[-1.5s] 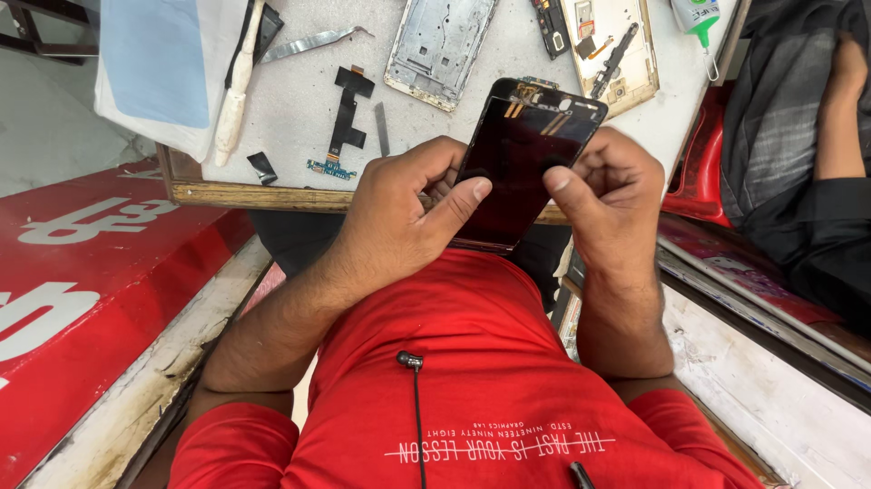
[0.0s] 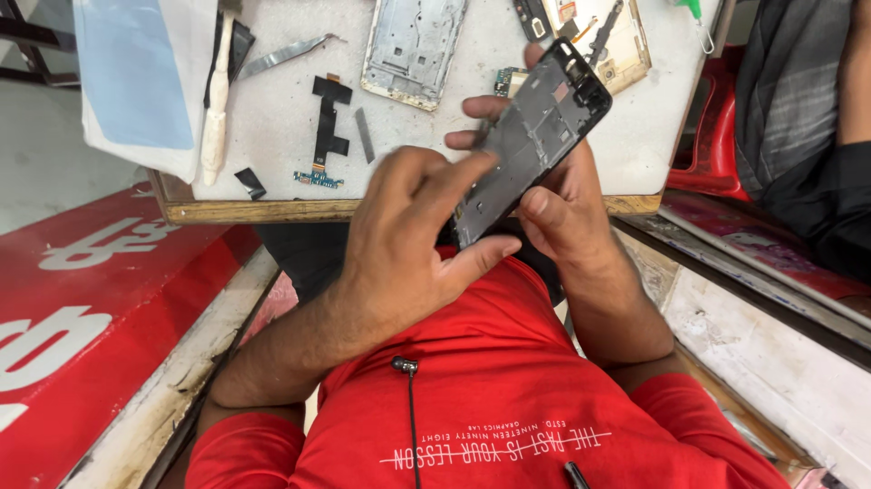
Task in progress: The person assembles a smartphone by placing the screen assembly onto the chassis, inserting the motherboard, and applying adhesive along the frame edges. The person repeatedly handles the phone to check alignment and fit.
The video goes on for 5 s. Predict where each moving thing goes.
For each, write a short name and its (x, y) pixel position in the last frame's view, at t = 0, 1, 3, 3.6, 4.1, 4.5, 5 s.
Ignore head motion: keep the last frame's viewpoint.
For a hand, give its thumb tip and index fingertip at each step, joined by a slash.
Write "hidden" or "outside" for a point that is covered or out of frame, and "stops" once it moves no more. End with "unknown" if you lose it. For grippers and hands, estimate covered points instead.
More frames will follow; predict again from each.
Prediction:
phone screen assembly: (528, 143) (534, 125) (609, 214) (619, 212) (620, 215) (616, 205) (618, 173)
glue tube with green nozzle: (690, 4) (690, 4) (690, 4) hidden hidden hidden outside
left hand: (510, 252)/(483, 157) (500, 207)/(453, 90) unknown
right hand: (532, 197)/(538, 60) (516, 179)/(564, 56) (593, 286)/(602, 136) (593, 282)/(611, 134) (585, 280)/(611, 128) (585, 268)/(614, 126) (575, 225)/(661, 97)

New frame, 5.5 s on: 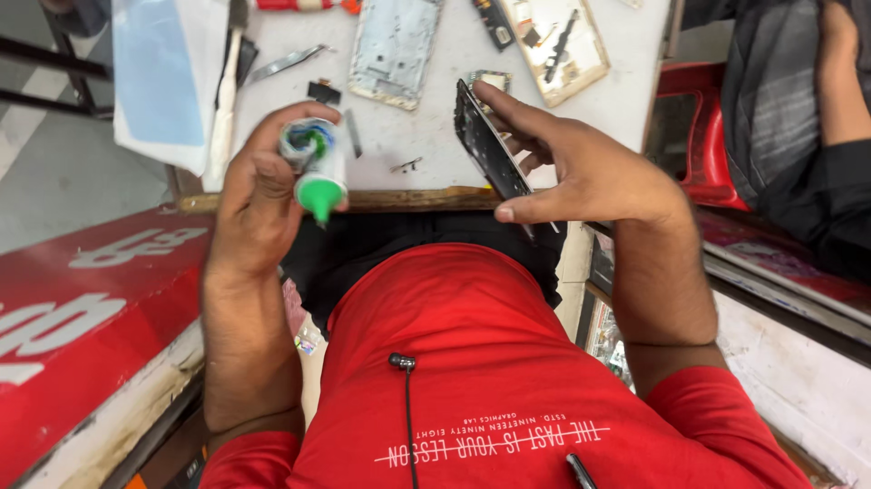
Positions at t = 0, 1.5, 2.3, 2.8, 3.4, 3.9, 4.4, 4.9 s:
phone screen assembly: (495, 153) (480, 154) stops
glue tube with green nozzle: (316, 163) (376, 204) (472, 199) (476, 197) (470, 194) (471, 194) (465, 193) (462, 190)
left hand: (280, 151)/(330, 124) (343, 179)/(360, 174) (454, 197)/(455, 195) (457, 189)/(453, 196) (454, 181)/(452, 190) stops

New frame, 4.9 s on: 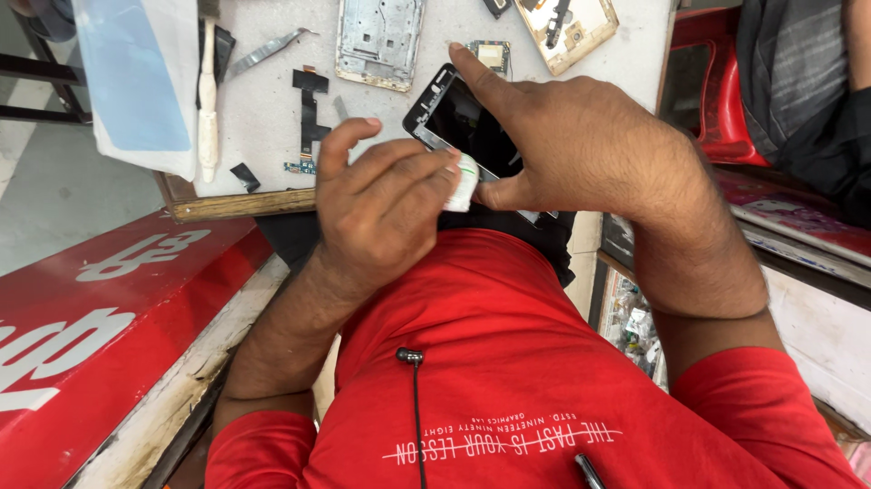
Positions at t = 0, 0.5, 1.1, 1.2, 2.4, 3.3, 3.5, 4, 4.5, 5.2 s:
phone screen assembly: (479, 134) (482, 134) (531, 196) (570, 244) (601, 146) (507, 141) (516, 169) (583, 130) (566, 132) (502, 129)
glue tube with green nozzle: (461, 183) (462, 182) (252, 270) (231, 267) hidden hidden hidden hidden hidden hidden
left hand: (455, 163)/(457, 171) (460, 165)/(460, 170) (254, 275)/(222, 230) (225, 276)/(203, 232) unknown
right hand: (497, 199)/(468, 44) (500, 199)/(471, 45) (548, 288)/(525, 79) (583, 341)/(558, 115) (581, 218)/(639, 33) (588, 83)/outside (614, 136)/outside (709, 164)/outside (688, 169)/outside (592, 141)/outside

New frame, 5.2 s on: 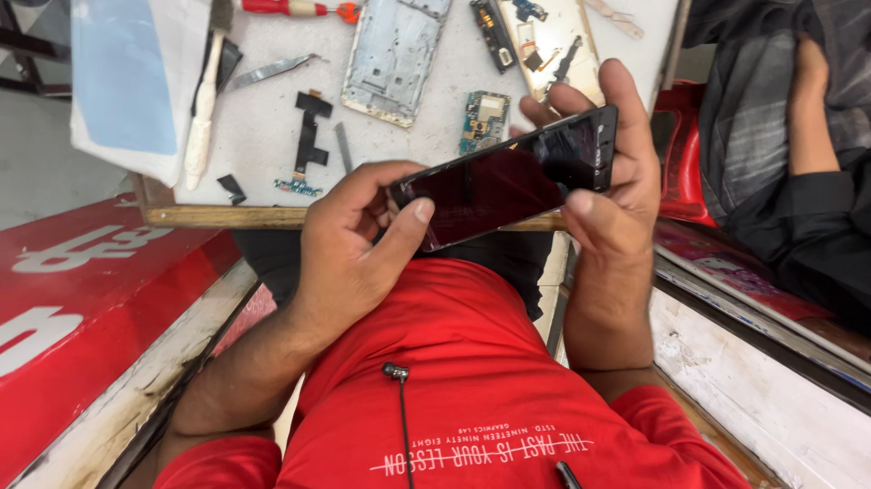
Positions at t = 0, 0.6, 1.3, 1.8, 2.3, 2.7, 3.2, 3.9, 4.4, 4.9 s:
phone screen assembly: (504, 179) (498, 188) (505, 166) (534, 172) (597, 156) (628, 159) (599, 167) (501, 192) stops
phone motherboard: (485, 122) (485, 122) (485, 122) (485, 122) (485, 122) (485, 122) (509, 119) (489, 148) (505, 144) (504, 143)
left hand: (428, 211)/(428, 174) (445, 217)/(441, 177) (446, 201)/(438, 165) (493, 227)/(500, 221) (508, 245)/(523, 220) (389, 158)/(385, 129) (510, 166)/(493, 88) (467, 152)/(487, 105) (490, 139)/(512, 100) (494, 140)/(515, 102)
right hand: (582, 203)/(615, 70) (546, 180)/(609, 81) (550, 194)/(566, 154) (615, 187)/(548, 120) (674, 160)/(599, 102) (716, 161)/(646, 99) (677, 153)/(599, 110) (575, 148)/(473, 139) (570, 134)/(454, 126) (579, 139)/(461, 136)

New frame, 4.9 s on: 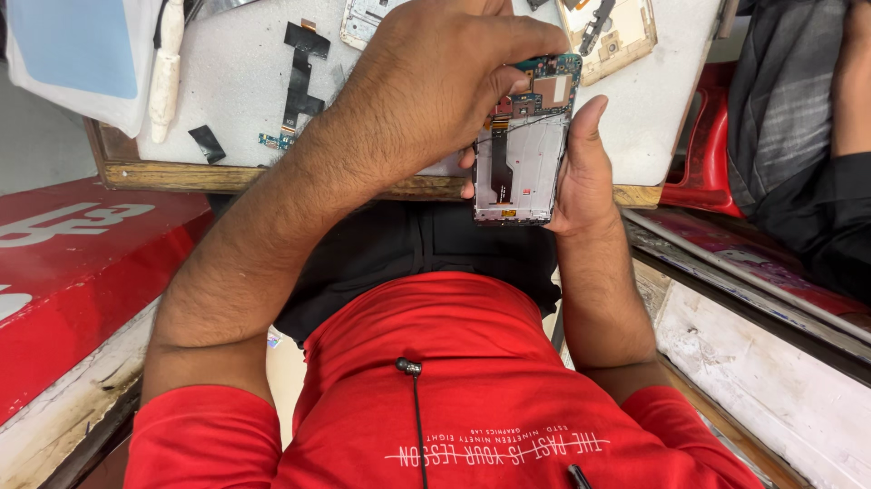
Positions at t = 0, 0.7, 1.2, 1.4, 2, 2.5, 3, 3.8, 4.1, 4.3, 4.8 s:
phone screen assembly: (525, 143) (533, 135) (577, 142) (578, 145) (574, 157) (580, 158) (594, 173) (574, 188) stops
glue tube with green nozzle: hidden hidden hidden hidden hidden outside (463, 162) (495, 194) stops
phone motherboard: (538, 87) (414, 47) (328, 20) (402, 26) (496, 49) stops
right hand: (616, 87)/(486, 87) (621, 88)/(532, 45) (651, 95)/(590, 49) (651, 96)/(591, 55) (662, 95)/(571, 54) (623, 124)/(593, 57) (646, 142)/(621, 66) (602, 157)/(573, 103) (597, 157)/(569, 104) (596, 159)/(565, 107) (593, 159)/(562, 112)

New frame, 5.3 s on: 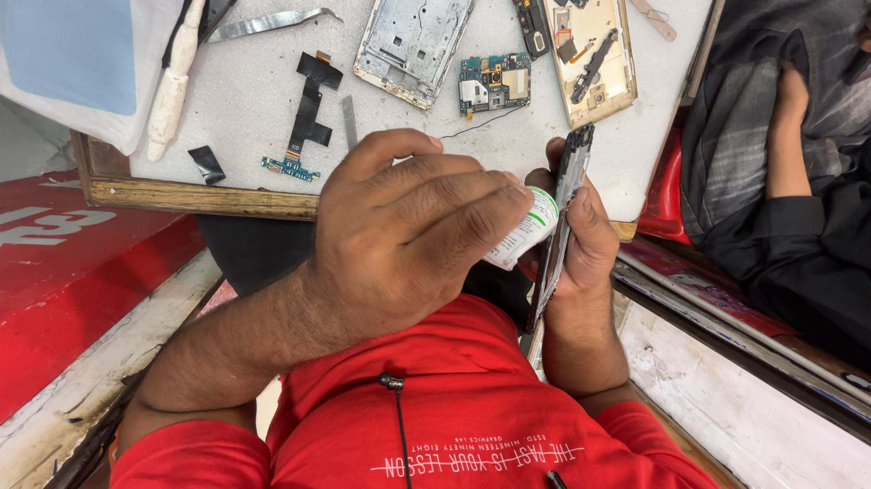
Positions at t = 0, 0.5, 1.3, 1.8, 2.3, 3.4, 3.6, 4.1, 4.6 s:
phone screen assembly: (559, 227) (560, 232) (555, 228) (578, 208) (579, 189) (579, 196) (581, 196) (578, 198) (554, 219)
glue tube with green nozzle: (525, 228) (522, 227) (516, 221) (224, 31) (215, 51) stops
tiny side-button flex strip: (407, 173) (407, 173) (407, 173) (407, 173) (407, 173) (481, 216) (489, 211) (483, 223) hidden
left hand: (500, 204)/(523, 191) (494, 211)/(511, 196) (492, 196)/(521, 176) (267, 8)/outside (388, 184)/(384, 155) (518, 183)/(514, 173) (522, 187)/(517, 177) (532, 200)/(524, 187) (539, 205)/(531, 211)
right hand: (585, 196)/(551, 151) (584, 203)/(552, 157) (581, 198)/(545, 155) (613, 174)/(594, 113) (602, 178)/(620, 108) (577, 209)/(647, 162) (578, 212)/(651, 170) (582, 210)/(649, 152) (579, 215)/(617, 148)

